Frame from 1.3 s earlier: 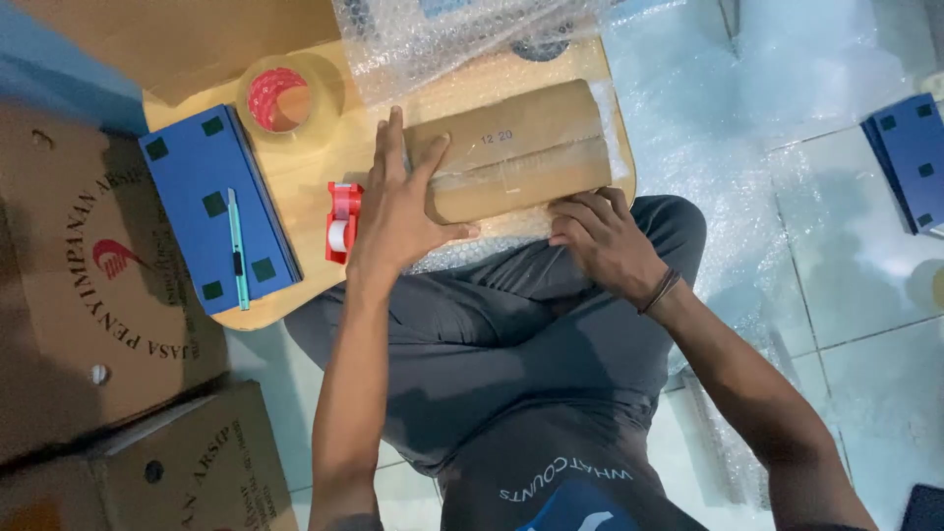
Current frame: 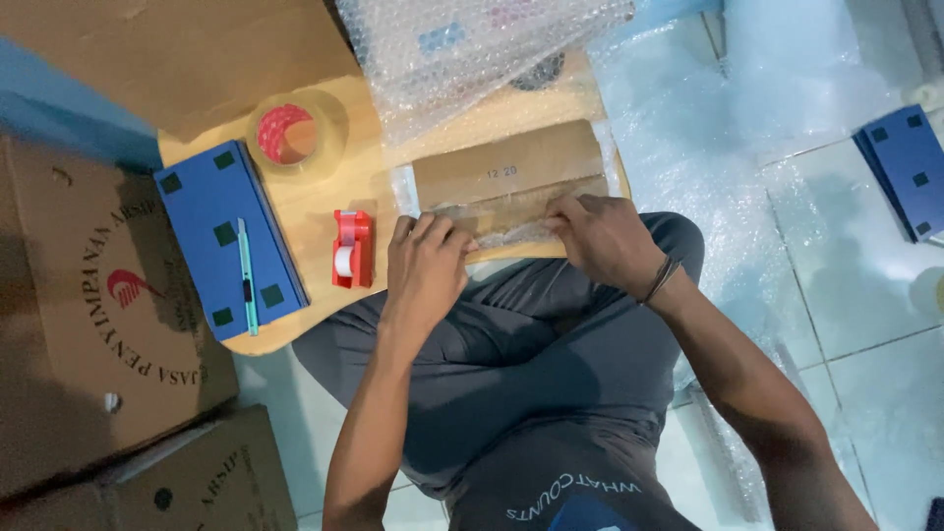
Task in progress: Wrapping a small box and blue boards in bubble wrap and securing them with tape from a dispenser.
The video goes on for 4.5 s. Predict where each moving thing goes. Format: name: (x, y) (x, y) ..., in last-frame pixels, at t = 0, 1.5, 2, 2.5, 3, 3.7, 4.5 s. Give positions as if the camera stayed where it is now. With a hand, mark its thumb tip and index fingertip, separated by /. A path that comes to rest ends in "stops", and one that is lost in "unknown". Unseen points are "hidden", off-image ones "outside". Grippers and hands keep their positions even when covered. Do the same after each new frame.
clear bubble wrap sheet: (494, 115) (471, 108) (485, 111) stops
red tape dispenser: (351, 248) (351, 248) (351, 248) (351, 248) (334, 257) (497, 229) (505, 230)
left hand: (464, 248)/(468, 241) (465, 239)/(446, 230) (518, 266)/(489, 235) (479, 252)/(466, 240) (359, 258)/(307, 242) (503, 240)/(498, 209) (510, 247)/(503, 214)
right hand: (552, 222)/(557, 217) (466, 231)/(484, 183) (488, 223)/(499, 179) (508, 224)/(507, 216) (501, 228)/(503, 211) (522, 230)/(513, 203) (559, 227)/(561, 220)

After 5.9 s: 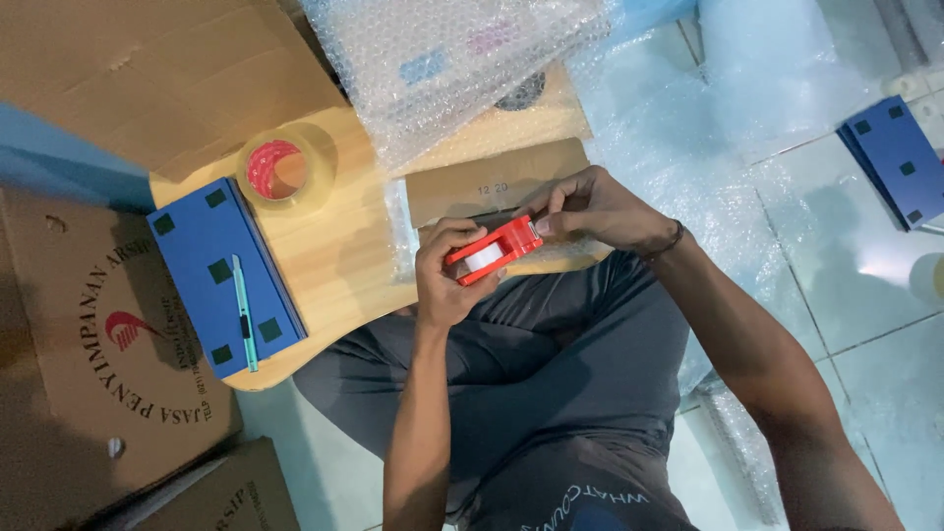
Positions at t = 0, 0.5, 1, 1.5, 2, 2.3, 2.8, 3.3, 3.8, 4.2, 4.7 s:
clear bubble wrap sheet: (474, 125) (474, 125) (474, 125) (474, 125) (474, 138) (476, 142) (481, 142) (485, 139) stops
red tape dispenser: (494, 249) (490, 251) (487, 252) (467, 249) (446, 249) (347, 263) stops
left hand: (501, 264)/(485, 234) (496, 270)/(477, 234) (497, 273)/(476, 234) (480, 270)/(453, 238) (458, 274)/(421, 235) (367, 274)/(319, 255) (465, 273)/(449, 259) (472, 244)/(456, 243) (537, 214)/(532, 211) (524, 222)/(522, 230) (507, 247)/(498, 250)
right hand: (538, 230)/(551, 233) (537, 232)/(544, 232) (535, 234)/(543, 235) (601, 203)/(591, 195) (522, 263)/(530, 207) (528, 257)/(532, 201) (536, 250)/(544, 197) (529, 245)/(543, 204) (526, 247)/(539, 209) (527, 247)/(533, 209) (528, 238)/(536, 187)

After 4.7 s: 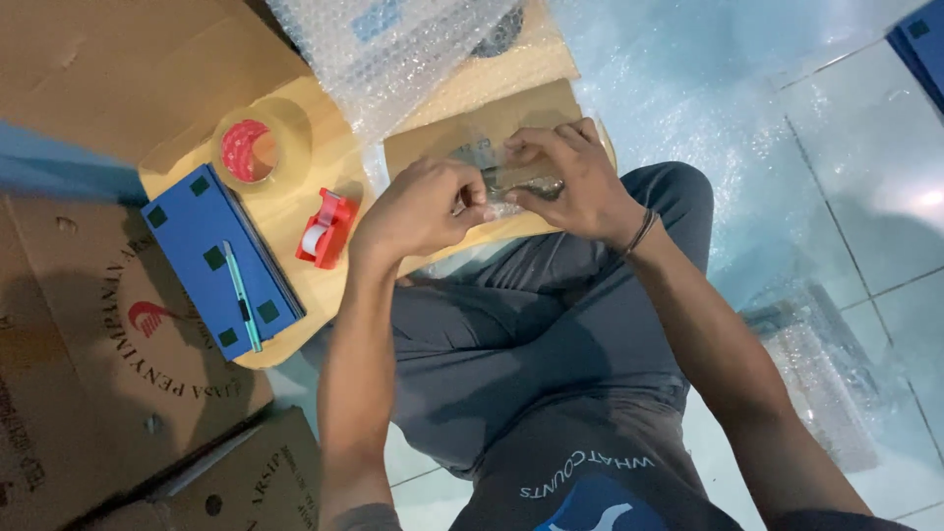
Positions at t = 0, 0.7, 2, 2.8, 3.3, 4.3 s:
small flat brown cardboard box: (490, 156) (488, 159) (490, 157) (497, 213) (492, 264) (512, 188)
clear bubble wrap sheet: (451, 89) (453, 90) (454, 80) (451, 125) (453, 161) (485, 131)
left hand: (481, 207)/(472, 210) (478, 188)/(471, 198) (463, 176)/(470, 159) (457, 273)/(488, 228) (458, 306)/(489, 248) (456, 166)/(453, 145)
right hand: (506, 195)/(509, 138) (494, 218)/(500, 145) (495, 203)/(493, 127) (528, 274)/(522, 223) (546, 290)/(521, 247) (532, 166)/(540, 119)

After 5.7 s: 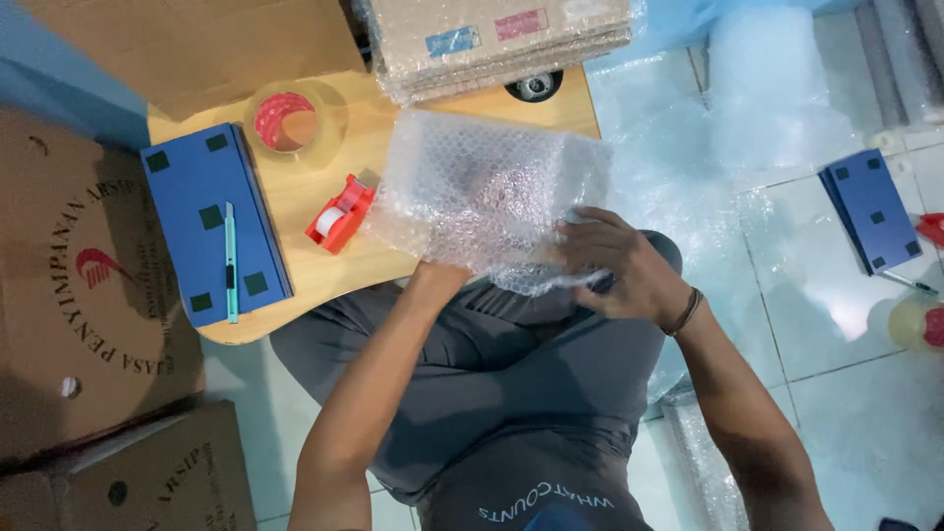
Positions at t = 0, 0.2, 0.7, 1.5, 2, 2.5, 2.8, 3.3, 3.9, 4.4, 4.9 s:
small flat brown cardboard box: (504, 183) (504, 179) (515, 171) (510, 191) (520, 222) (531, 267) (528, 220) (521, 198) (508, 202) (507, 202) (510, 209)
clear bubble wrap sheet: (494, 199) (494, 200) (506, 195) (509, 201) (520, 222) (531, 266) (528, 219) (521, 198) (508, 202) (507, 202) (510, 209)
left hand: (525, 235)/(517, 187) (512, 256)/(511, 201) (472, 311)/(451, 265) (492, 273)/(508, 211) (467, 277)/(512, 220) (468, 287)/(489, 253) (476, 244)/(470, 194) (482, 194)/(491, 163) (492, 199)/(486, 167) (489, 200)/(484, 168) (503, 213)/(488, 185)
right hand: (558, 286)/(570, 274) (559, 293)/(573, 278) (575, 308)/(580, 291) (524, 305)/(530, 194) (557, 269)/(539, 225) (595, 309)/(570, 275) (608, 232)/(585, 177) (577, 205)/(553, 158) (515, 251)/(533, 163) (499, 225)/(539, 164) (513, 232)/(532, 167)

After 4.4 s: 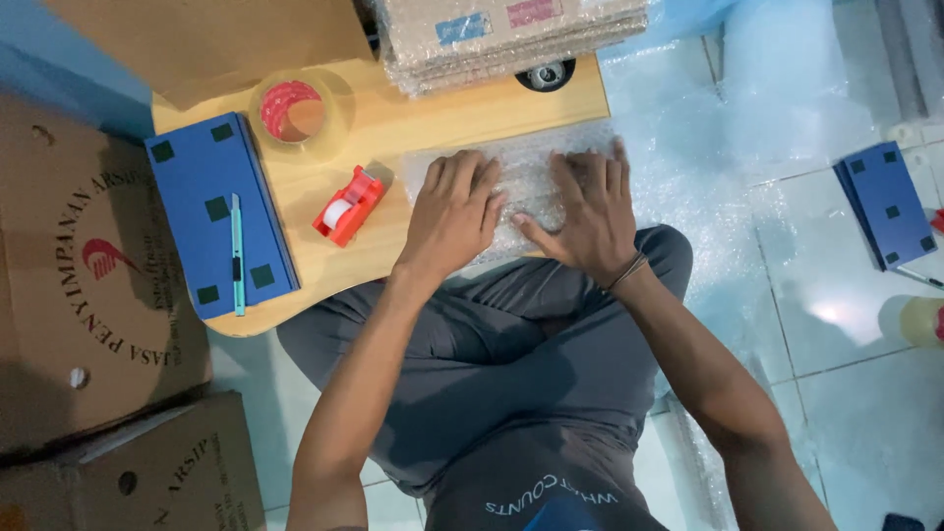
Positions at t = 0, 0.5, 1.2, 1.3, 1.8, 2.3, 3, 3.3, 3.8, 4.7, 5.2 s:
small flat brown cardboard box: (521, 195) (524, 202) (539, 214) (537, 214) (531, 203) (532, 191) (528, 183) stops
clear bubble wrap sheet: (521, 195) (524, 202) (540, 214) (538, 214) (532, 203) (533, 191) (528, 183) stops
red tape dispenser: (350, 205) (350, 205) (350, 205) (350, 205) (350, 205) (350, 205) (350, 205) (350, 205) (350, 205) (359, 204) (528, 172)
left hand: (503, 193)/(497, 160) (517, 206)/(501, 178) (532, 243)/(503, 215) (535, 257)/(507, 225) (575, 313)/(568, 280) (521, 253)/(534, 243) (501, 225)/(506, 202) (516, 192)/(528, 164) (516, 182)/(521, 158) (383, 224)/(355, 186) (553, 190)/(523, 145)
right hand: (513, 218)/(553, 156) (527, 225)/(546, 159) (537, 251)/(555, 200) (551, 247)/(554, 197) (511, 238)/(535, 192) (534, 209)/(529, 174) (553, 217)/(567, 170) (549, 217)/(560, 173) (522, 196)/(534, 155) (521, 192)/(536, 160) (533, 195)/(540, 166)

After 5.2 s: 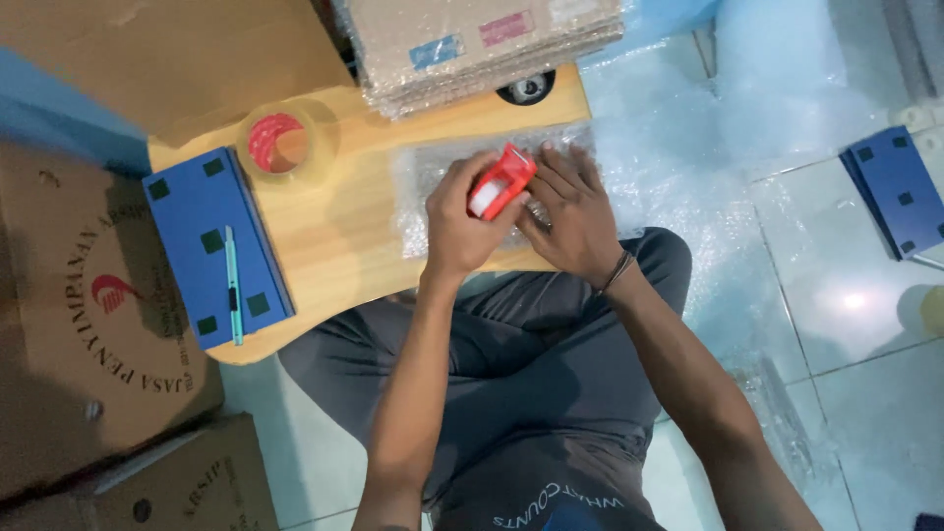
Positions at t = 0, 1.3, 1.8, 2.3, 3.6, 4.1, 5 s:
red tape dispenser: (501, 181) (501, 196) (506, 197) (513, 200) stops
left hand: (529, 197)/(496, 155) (518, 213)/(495, 158) (524, 220)/(507, 167) (519, 217)/(509, 176) (524, 225)/(500, 176) stops
right hand: (513, 202)/(518, 174) (521, 202)/(518, 180) (519, 210)/(529, 199) (561, 182)/(564, 185) (563, 184)/(573, 187) (566, 180)/(577, 186) (556, 181)/(571, 186)

